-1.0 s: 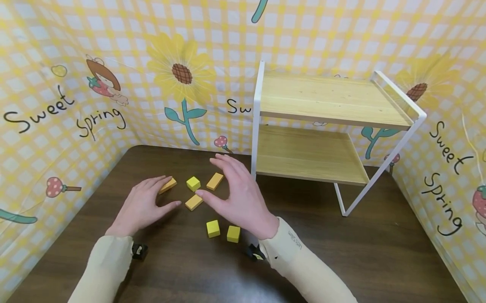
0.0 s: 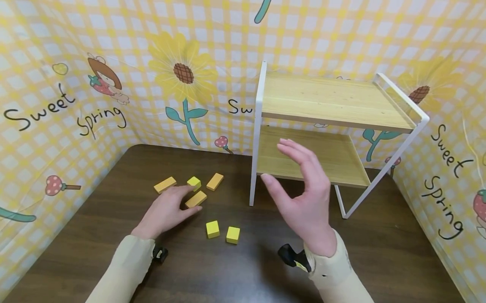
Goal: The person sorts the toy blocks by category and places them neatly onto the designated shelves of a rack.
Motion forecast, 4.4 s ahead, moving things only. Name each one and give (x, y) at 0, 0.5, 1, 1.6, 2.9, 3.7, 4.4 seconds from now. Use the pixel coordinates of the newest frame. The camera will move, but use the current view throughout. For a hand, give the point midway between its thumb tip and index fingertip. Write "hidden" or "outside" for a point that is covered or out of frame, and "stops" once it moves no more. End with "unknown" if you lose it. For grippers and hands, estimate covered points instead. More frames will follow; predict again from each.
right hand: (264, 159) (320, 147) (380, 145) (407, 146) (382, 152) stops

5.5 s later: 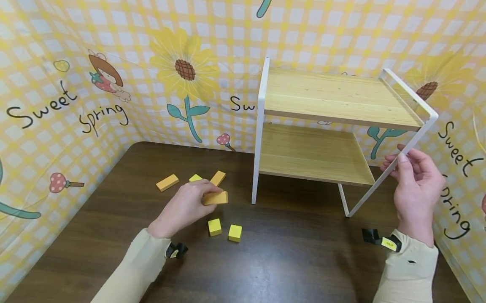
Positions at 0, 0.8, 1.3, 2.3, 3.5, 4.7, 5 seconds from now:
orange rectangular block: (215, 198) (229, 197) (241, 192) (259, 174) (301, 126) (299, 101) (298, 102)
left hand: (211, 198) (221, 198) (233, 192) (247, 177) (285, 131) (286, 103) (285, 103)

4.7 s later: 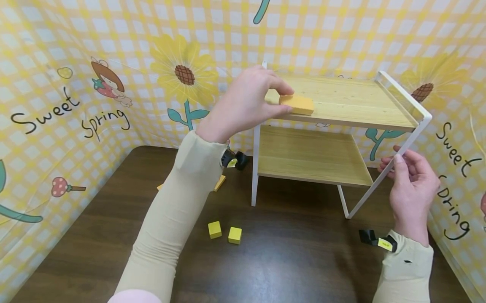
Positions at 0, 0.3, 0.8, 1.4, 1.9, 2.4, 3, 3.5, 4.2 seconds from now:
left hand: (283, 106) (282, 106) (272, 98) (249, 121) (229, 144) (221, 160) (218, 171) (217, 177) (214, 179)

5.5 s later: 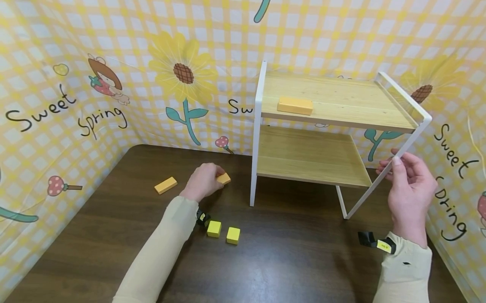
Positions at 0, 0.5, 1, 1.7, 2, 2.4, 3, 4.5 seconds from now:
orange rectangular block: (222, 179) (223, 182) (225, 186) (228, 194) (229, 197) (232, 199) (240, 202) (273, 198)
left hand: (216, 178) (218, 181) (221, 186) (223, 194) (224, 197) (227, 200) (236, 203) (268, 197)

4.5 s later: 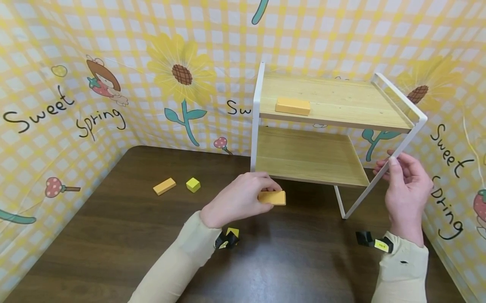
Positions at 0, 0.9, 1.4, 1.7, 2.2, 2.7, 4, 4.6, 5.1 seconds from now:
orange rectangular block: (272, 198) (285, 183) (297, 176) (305, 167) (324, 140) (339, 111) stops
left hand: (267, 197) (280, 184) (291, 178) (299, 168) (317, 141) (332, 113) (320, 110) (337, 97) (333, 111)

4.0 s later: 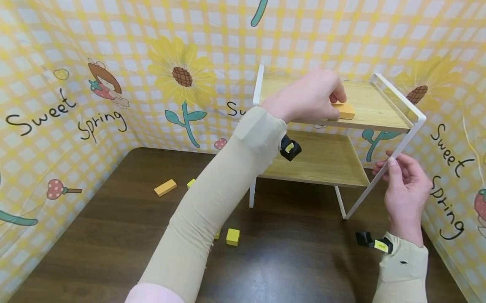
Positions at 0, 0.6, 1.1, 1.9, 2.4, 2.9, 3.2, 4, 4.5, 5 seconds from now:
left hand: (319, 110) (335, 98) (332, 112) (302, 151) (280, 167) (257, 176) (247, 179) (226, 178) (207, 179) (193, 180)

